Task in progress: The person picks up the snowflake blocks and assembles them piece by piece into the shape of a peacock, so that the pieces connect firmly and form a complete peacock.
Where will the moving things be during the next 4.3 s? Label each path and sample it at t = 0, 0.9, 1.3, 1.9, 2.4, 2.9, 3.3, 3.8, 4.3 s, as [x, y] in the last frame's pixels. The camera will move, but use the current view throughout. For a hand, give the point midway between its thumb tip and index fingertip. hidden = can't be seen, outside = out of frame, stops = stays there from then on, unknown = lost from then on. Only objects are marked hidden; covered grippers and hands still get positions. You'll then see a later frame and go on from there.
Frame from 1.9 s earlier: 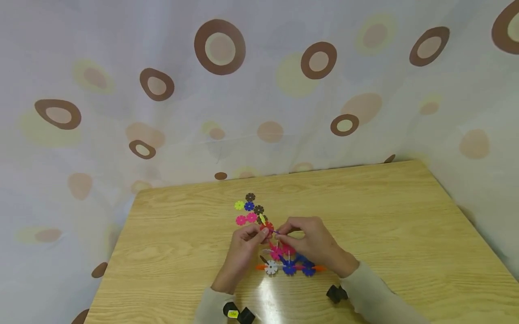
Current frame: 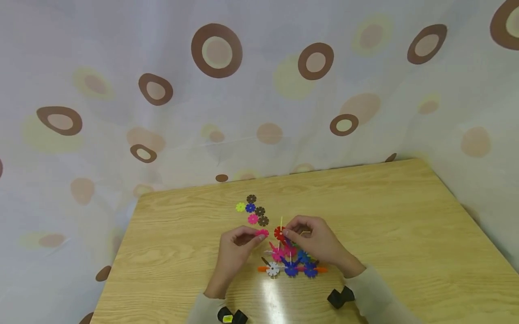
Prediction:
small red, yellow and purple block assembly: [281, 233] [279, 236] [280, 235] [273, 234] [262, 235] [259, 235] [260, 235] [255, 235] [254, 236]
pink snowflake block: [263, 233] [272, 242] [273, 241] hidden hidden hidden hidden hidden hidden
left hand: [270, 233] [278, 241] [279, 241] [277, 233] [264, 228] [262, 228] [261, 227] [256, 226] [256, 227]
right hand: [289, 231] [288, 236] [289, 235] [282, 237] [271, 213] [271, 219] [271, 221] [268, 217] [272, 223]

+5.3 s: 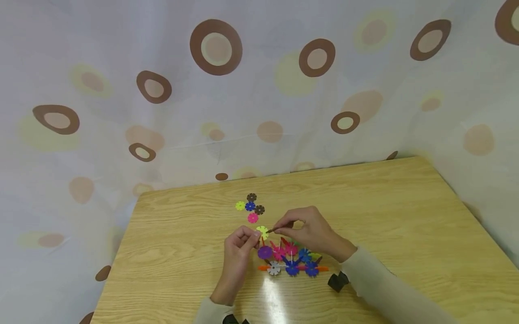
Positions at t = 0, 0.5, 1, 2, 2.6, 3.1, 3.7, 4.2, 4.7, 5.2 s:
large multicolored snowflake block assembly: [292, 257] [292, 257] [292, 257] [293, 257] [301, 258] [298, 255] [289, 251] [283, 236] stops
small red, yellow and purple block assembly: [263, 242] [265, 242] [283, 244] [308, 229] [313, 228] [313, 228] [312, 229] [313, 228] [307, 231] [304, 232]
pink snowflake block: hidden hidden hidden hidden [321, 241] [320, 241] [318, 241] [319, 239] [310, 243] [307, 243]
brown snowflake block: [272, 230] [273, 229] [278, 232] [298, 230] [305, 227] [304, 228] [302, 229] [302, 226] [295, 228] [294, 229]
left hand: [265, 234] [267, 235] [278, 239] [289, 238] [298, 239] [294, 238] [284, 232] [284, 223] [278, 221] [276, 220]
right hand: [281, 229] [281, 228] [290, 226] [309, 227] [316, 223] [316, 224] [315, 224] [317, 223] [313, 226] [312, 227]

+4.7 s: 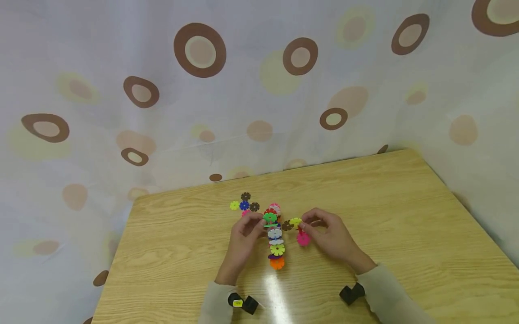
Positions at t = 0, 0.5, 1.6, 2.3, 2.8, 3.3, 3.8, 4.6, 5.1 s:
large multicolored snowflake block assembly: [275, 234] [274, 234] [272, 232] [275, 237] [278, 238] [276, 236] [279, 241] [275, 246] [283, 244]
small red, yellow and purple block assembly: [299, 228] [297, 229] [296, 230] [298, 233] [299, 235] [298, 234] [293, 243] [282, 239] [283, 245]
pink snowflake block: [303, 238] [300, 239] [297, 240] [299, 242] [302, 243] [301, 245] [297, 257] hidden hidden
left hand: [271, 218] [269, 217] [268, 225] [267, 234] [270, 236] [272, 230] [273, 224] [271, 208] [249, 212]
right hand: [305, 222] [304, 223] [302, 224] [301, 231] [302, 232] [301, 231] [294, 234] [283, 232] [292, 205]

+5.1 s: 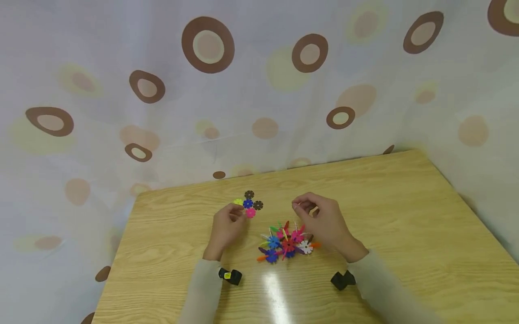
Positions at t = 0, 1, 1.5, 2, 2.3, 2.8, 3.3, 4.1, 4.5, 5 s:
brown snowflake block: [258, 205] [258, 205] [259, 210] [256, 203] [257, 207] [268, 209] [256, 200] [245, 198] [248, 199] [250, 199]
brown snowflake block: [249, 194] [249, 194] [249, 194] [249, 194] [249, 194] [249, 194] [249, 194] [261, 203] [265, 203] [260, 211]
left hand: [253, 210] [257, 212] [255, 212] [252, 208] [254, 207] [264, 210] [258, 207] [253, 210] stops
right hand: [297, 205] [267, 201] [265, 207] [263, 205] [264, 209] [267, 214] [266, 195] [268, 202] [274, 204] [270, 214]

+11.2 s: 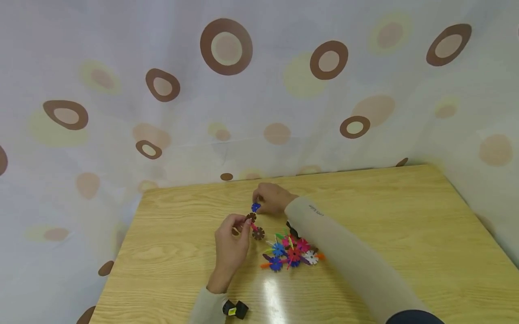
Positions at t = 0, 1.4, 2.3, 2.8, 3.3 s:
pink snowflake block: [254, 226] [260, 229] [265, 238] [267, 241] [268, 244]
brown snowflake block: [251, 218] [254, 222] [262, 228] [264, 230] [265, 234]
brown snowflake block: [258, 233] [266, 236] [269, 247] [271, 250] [272, 253]
blue snowflake block: [255, 207] [266, 216] [273, 224] [274, 227] [272, 232]
left hand: [256, 219] [260, 222] [267, 228] [270, 232] [272, 235]
right hand: [262, 207] [274, 216] [282, 223] [282, 227] [281, 231]

